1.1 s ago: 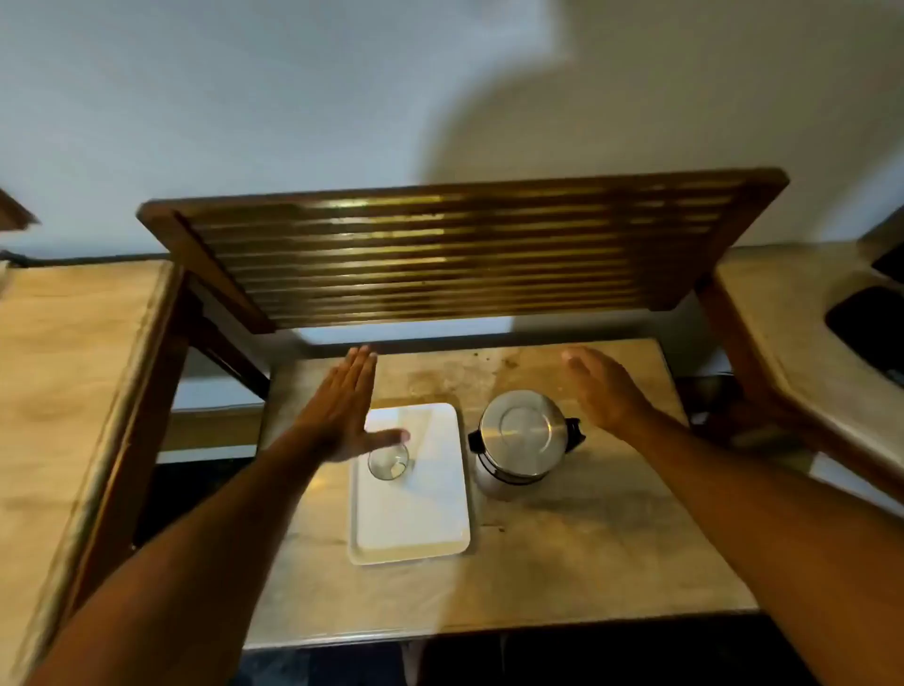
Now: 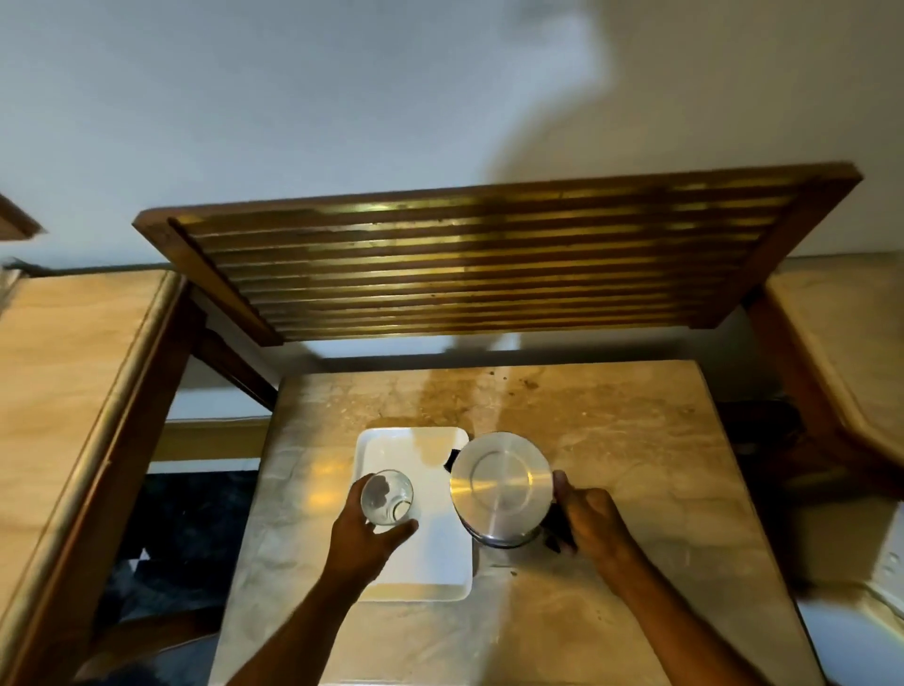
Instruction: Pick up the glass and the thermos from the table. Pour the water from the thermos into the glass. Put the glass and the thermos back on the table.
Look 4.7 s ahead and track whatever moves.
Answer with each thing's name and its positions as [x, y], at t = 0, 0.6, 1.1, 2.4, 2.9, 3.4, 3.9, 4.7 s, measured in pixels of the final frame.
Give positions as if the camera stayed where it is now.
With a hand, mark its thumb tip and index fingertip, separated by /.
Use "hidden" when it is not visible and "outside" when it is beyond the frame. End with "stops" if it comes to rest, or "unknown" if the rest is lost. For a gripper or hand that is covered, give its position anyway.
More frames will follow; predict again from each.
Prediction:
clear drinking glass: [387, 501] [294, 479] hidden hidden hidden hidden hidden [341, 365]
steel thermos with dark blue handle: [501, 494] [422, 509] hidden hidden hidden hidden hidden [506, 352]
left hand: [420, 529]/[383, 485] [368, 507]/[320, 432] outside unknown
right hand: [549, 465]/[556, 529] [520, 409]/[525, 466] unknown

